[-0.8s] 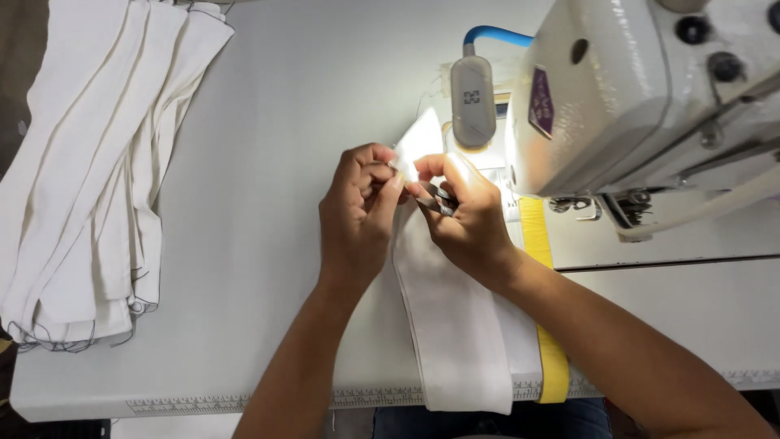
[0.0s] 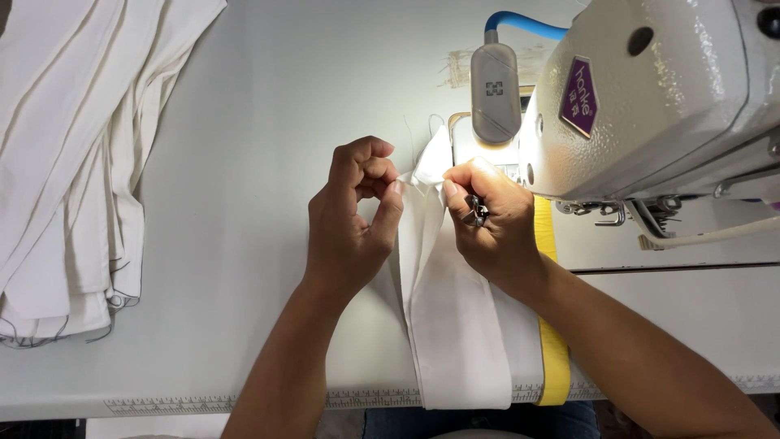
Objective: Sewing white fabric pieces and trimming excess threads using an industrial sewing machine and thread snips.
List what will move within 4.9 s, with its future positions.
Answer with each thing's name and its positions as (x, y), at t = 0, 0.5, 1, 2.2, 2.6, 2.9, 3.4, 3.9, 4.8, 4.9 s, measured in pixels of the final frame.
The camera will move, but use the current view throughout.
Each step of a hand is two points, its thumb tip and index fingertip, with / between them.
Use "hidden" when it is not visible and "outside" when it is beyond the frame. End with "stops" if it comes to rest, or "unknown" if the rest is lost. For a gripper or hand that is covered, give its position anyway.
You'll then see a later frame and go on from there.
white fabric strip: (446, 276) (430, 276) (446, 278) (448, 281) (450, 281) (450, 283) (450, 284) (417, 248) (424, 273) (425, 272)
black thread snips: (475, 211) (448, 239) (444, 205) (467, 199) (459, 221) (463, 210) (469, 206) (464, 280) outside outside
left hand: (391, 185)/(385, 151) (364, 169)/(360, 142) (400, 187)/(394, 158) (413, 185)/(419, 189) (411, 181)/(416, 189) (412, 183)/(417, 194) (411, 179)/(416, 191) (333, 260)/(334, 251) outside outside
right hand: (450, 178)/(445, 195) (424, 215)/(424, 201) (438, 192)/(432, 194) (438, 176)/(437, 192) (434, 194)/(454, 154) (434, 191)/(442, 201) (441, 186)/(446, 201) (473, 266)/(436, 240) outside outside

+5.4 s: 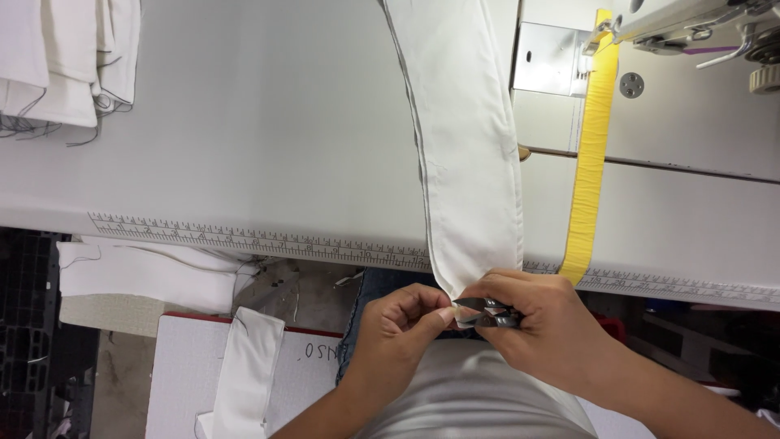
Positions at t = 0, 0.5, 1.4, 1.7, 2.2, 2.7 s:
white fabric strip: (466, 124) (466, 127) (461, 126) (462, 110) stops
black thread snips: (490, 313) (500, 310) (524, 308) (559, 271) (535, 186) (513, 299)
left hand: (452, 312)/(452, 316) (445, 314)/(445, 319) (483, 163)/(474, 91) (487, 162)/(506, 114) (511, 217)/(515, 101) (516, 190)/(511, 90)
right hand: (475, 314)/(462, 314) (490, 318)/(478, 315) (543, 291)/(504, 251) (577, 266)/(543, 220) (546, 184)/(522, 141) (528, 280)/(490, 232)

